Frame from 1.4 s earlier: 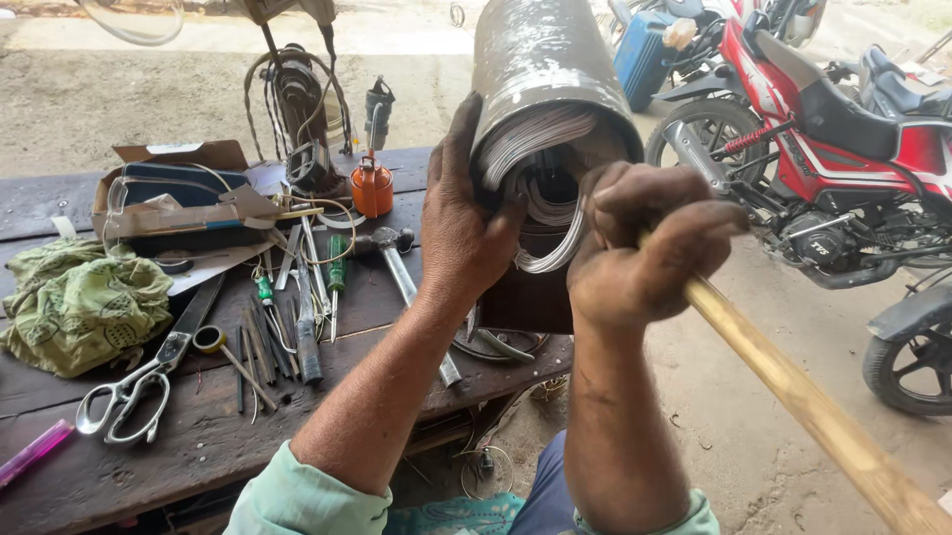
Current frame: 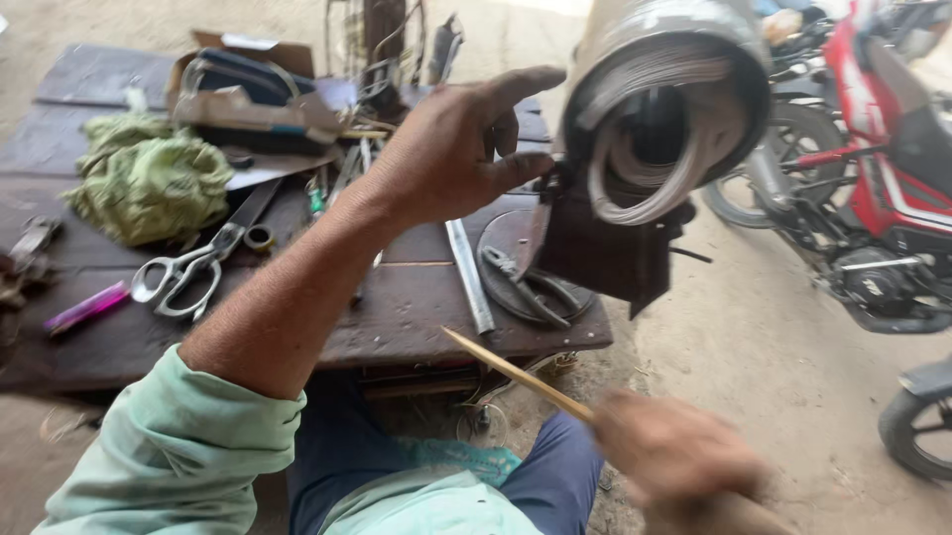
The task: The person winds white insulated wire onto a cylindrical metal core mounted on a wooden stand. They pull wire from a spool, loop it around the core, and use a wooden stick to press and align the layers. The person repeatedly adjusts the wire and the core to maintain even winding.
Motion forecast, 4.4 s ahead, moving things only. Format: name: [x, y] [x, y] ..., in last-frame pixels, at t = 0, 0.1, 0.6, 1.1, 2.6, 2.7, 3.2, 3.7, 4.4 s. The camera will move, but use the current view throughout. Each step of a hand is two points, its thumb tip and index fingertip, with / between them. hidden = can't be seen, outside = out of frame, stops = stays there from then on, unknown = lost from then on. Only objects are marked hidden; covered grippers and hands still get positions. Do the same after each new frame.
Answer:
wooden stick: [610, 427] [546, 399] [392, 317] [385, 293] [393, 264] [383, 258] hidden hidden [422, 224]
metal-handled hammer: [461, 253] [461, 253] [461, 253] [461, 253] [478, 183] [518, 146] stops
left hand: [536, 169]/[540, 78] [491, 186]/[488, 136] [368, 360]/[373, 327] [357, 376]/[352, 357] [371, 324]/[368, 313] [361, 318]/[356, 301] [576, 153]/[554, 35] [639, 62]/outside [605, 247]/[627, 178]
right hand: [755, 500]/[657, 455] [566, 444]/[512, 416] [373, 305]/[385, 296] [382, 305]/[374, 282] [441, 263]/[459, 249] [438, 289]/[454, 269] [693, 297]/[716, 285] [692, 301]/[718, 278] [702, 211]/[696, 189]

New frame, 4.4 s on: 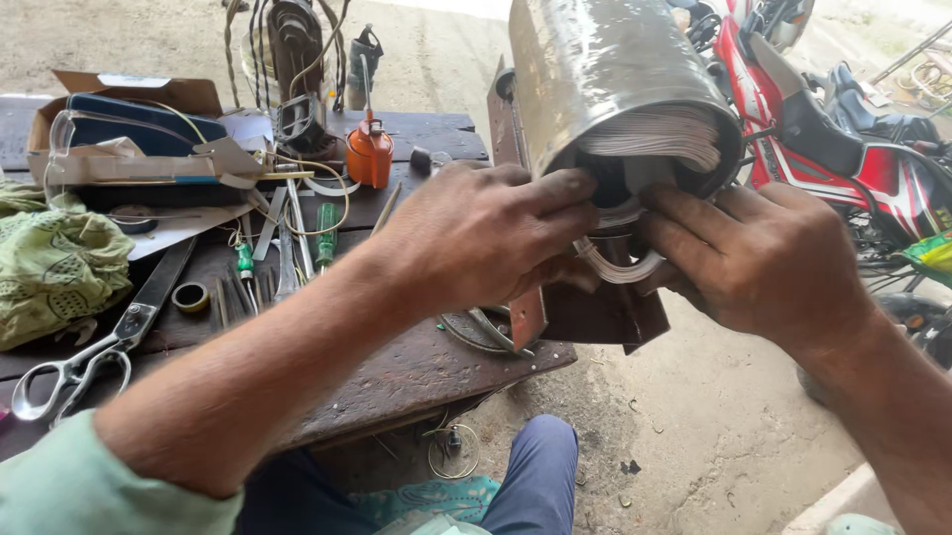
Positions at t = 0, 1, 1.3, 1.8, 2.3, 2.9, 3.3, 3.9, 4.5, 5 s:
coil of white insulated wire: [629, 211] [616, 199] [611, 192] [613, 193] [614, 188] [612, 184] [620, 182] [610, 188] [615, 183] [622, 186]
left hand: [580, 295]/[591, 221] [580, 246]/[579, 221] [564, 270]/[581, 209] [558, 245]/[576, 216] [530, 226]/[574, 203] [565, 282]/[571, 273] [444, 234]/[420, 177] [583, 255]/[565, 200] [569, 232]/[519, 97] [545, 251]/[495, 131]
right hand: [666, 246]/[658, 224] [631, 239]/[630, 212] [608, 254]/[629, 217] [612, 258]/[631, 227] [593, 260]/[623, 213] [595, 252]/[621, 211] [590, 257]/[631, 208] [583, 253]/[617, 232] [647, 218]/[698, 175] [645, 232]/[709, 186]

